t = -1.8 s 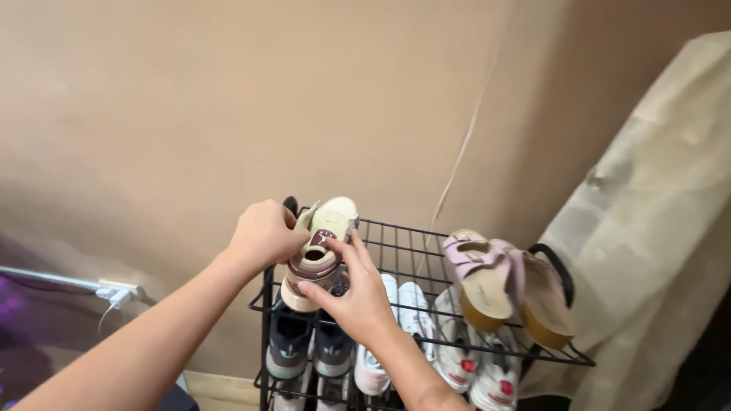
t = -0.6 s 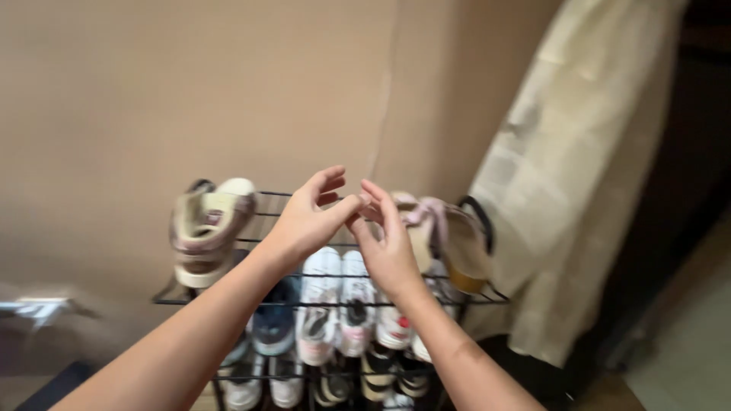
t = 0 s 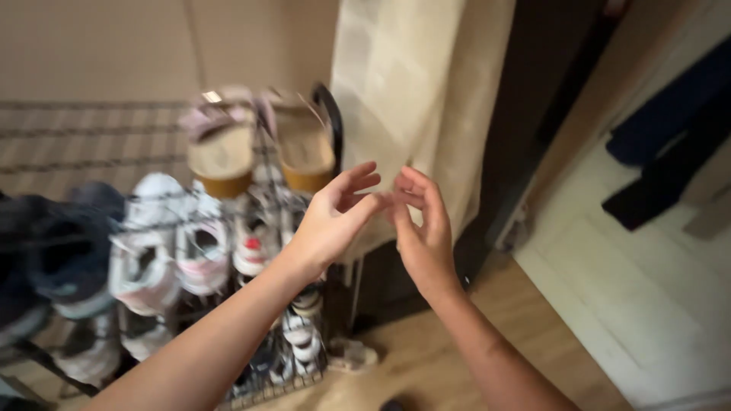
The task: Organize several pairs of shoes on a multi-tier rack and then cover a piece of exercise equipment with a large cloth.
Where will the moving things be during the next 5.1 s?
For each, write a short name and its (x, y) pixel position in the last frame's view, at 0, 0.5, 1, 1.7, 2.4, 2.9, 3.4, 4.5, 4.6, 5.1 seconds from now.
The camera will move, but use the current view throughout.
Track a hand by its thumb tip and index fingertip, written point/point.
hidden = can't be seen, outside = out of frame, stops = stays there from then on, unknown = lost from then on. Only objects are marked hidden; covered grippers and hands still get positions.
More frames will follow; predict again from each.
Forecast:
cream and mauve high-top sneaker: (349, 356) (349, 356) (349, 356) (356, 328) (389, 338) (422, 318) (487, 274) outside outside outside
left hand: (382, 197)/(371, 163) (395, 276)/(390, 252) (362, 310)/(354, 295) (340, 344)/(341, 326) (397, 339)/(392, 338) (433, 313)/(425, 314) (457, 248)/(450, 193) (22, 61)/(17, 32) outside outside
right hand: (393, 203)/(405, 172) (406, 280)/(415, 263) (375, 320)/(379, 309) (349, 357)/(356, 336) (379, 353)/(398, 331) (417, 318)/(431, 299) (474, 258)/(481, 230) (80, 84)/(95, 38) (50, 103)/(67, 55) (7, 135)/(37, 91)

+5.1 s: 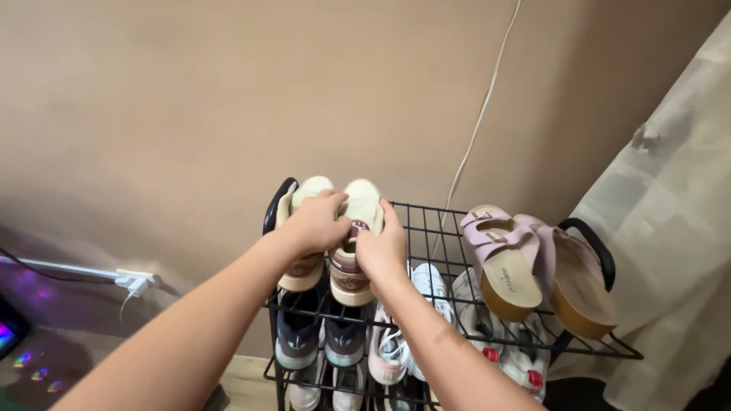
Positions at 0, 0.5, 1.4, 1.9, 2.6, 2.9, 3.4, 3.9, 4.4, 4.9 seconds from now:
cream and mauve high-top sneaker: (355, 242) (351, 246) (368, 256) (381, 257) (395, 267) stops
lilac two-strap sandal: (500, 260) (500, 260) (500, 260) (514, 272) (530, 287) (528, 286) (472, 268) (455, 272) (454, 277) (451, 286)
lilac two-strap sandal: (573, 280) (573, 280) (573, 280) (573, 280) (616, 293) (608, 288) (534, 267) (518, 275) (515, 283) (502, 292)
left hand: (348, 219)/(346, 194) (352, 223)/(330, 186) (362, 241)/(349, 208) (384, 250)/(378, 207) (506, 295)/(490, 277) (523, 303)/(490, 284) (455, 287)/(445, 265) (438, 312)/(425, 264) (445, 303)/(420, 265) (446, 298)/(423, 267)
right hand: (362, 230)/(380, 199) (371, 226)/(384, 204) (371, 245)/(361, 221) (488, 239)/(504, 213) (561, 290)/(559, 288) (572, 286)/(581, 276) (514, 264)/(520, 261) (482, 271)/(488, 266) (463, 312)/(474, 267) (465, 318)/(465, 274)

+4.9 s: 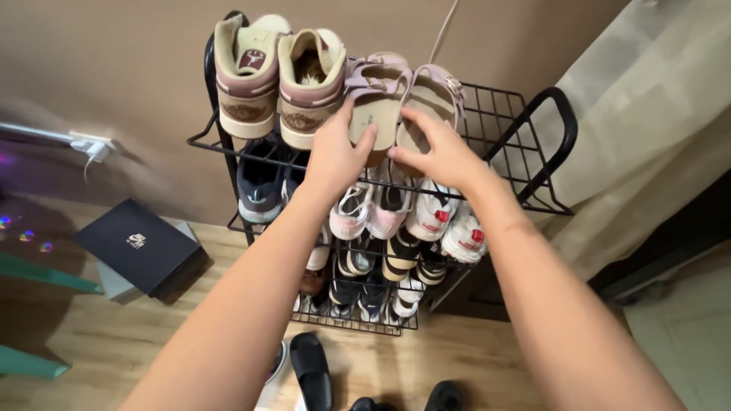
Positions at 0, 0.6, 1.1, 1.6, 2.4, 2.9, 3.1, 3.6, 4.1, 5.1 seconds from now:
lilac two-strap sandal: (375, 108) (337, 99) stops
lilac two-strap sandal: (431, 114) (394, 110) stops
black and purple sneaker: (274, 363) (274, 363) (274, 363) (252, 365) (259, 374) (259, 367) (265, 368) (293, 380) (418, 345) (487, 119)
left hand: (374, 132)/(352, 97) (331, 278)/(318, 246) (242, 363)/(238, 341) (234, 385)/(229, 366) (246, 384)/(243, 383) (250, 375)/(244, 373) (257, 370)/(247, 370) (286, 366)/(264, 368) (406, 327)/(363, 319) (484, 170)/(466, 128)
right hand: (391, 155)/(400, 109) (349, 280)/(356, 258) (246, 376)/(252, 358) (228, 407)/(232, 388) outside/(242, 401) (231, 409)/(240, 398) outside/(247, 401) outside/(279, 408) outside/(407, 379) (475, 153)/(499, 141)

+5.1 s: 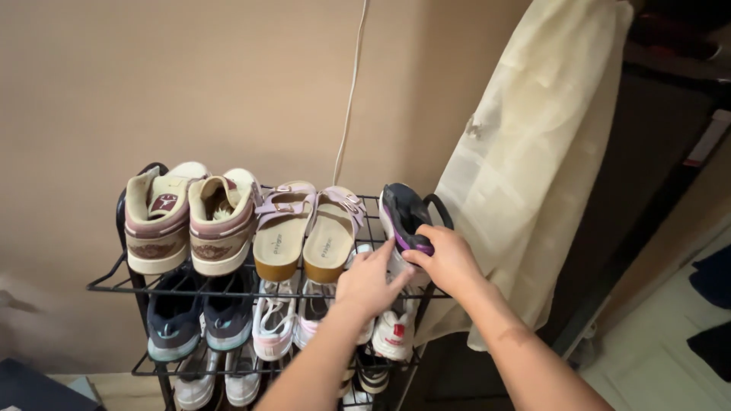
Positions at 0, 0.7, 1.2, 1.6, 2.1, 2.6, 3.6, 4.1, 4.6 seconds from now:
black and purple sneaker: (407, 228) (413, 219) (415, 222) (412, 229) (375, 226) stops
left hand: (414, 270)/(393, 237) (397, 275)/(398, 242) (402, 282)/(390, 237) (401, 280)/(378, 235) (245, 308)/(223, 274) outside outside outside outside
right hand: (405, 257)/(422, 244) (407, 252)/(432, 217) (410, 257)/(433, 225) (405, 259)/(437, 222) (254, 314)/(276, 277) outside/(57, 383) outside outside outside

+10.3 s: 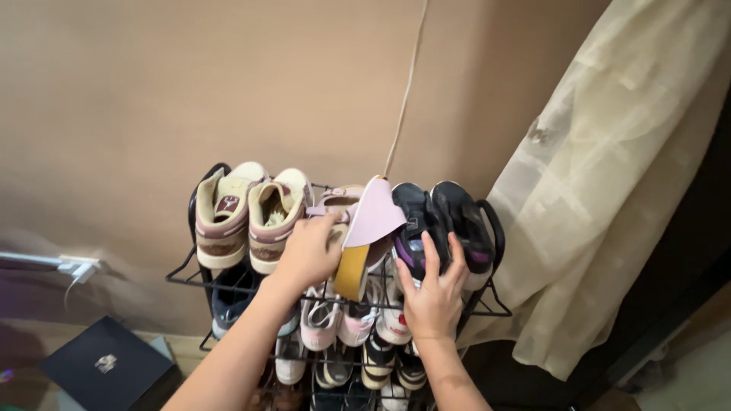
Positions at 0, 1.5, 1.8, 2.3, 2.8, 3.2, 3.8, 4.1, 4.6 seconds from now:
lilac two-strap sandal: (367, 234) (366, 217) (368, 225) (366, 232) hidden hidden hidden hidden hidden
left hand: (334, 235)/(339, 214) (331, 247)/(318, 210) (336, 245)/(310, 210) (361, 306)/(343, 272) outside outside outside outside outside
right hand: (398, 263)/(425, 235) (354, 253)/(371, 230) (354, 260)/(376, 235) (376, 309)/(394, 276) outside outside outside outside outside

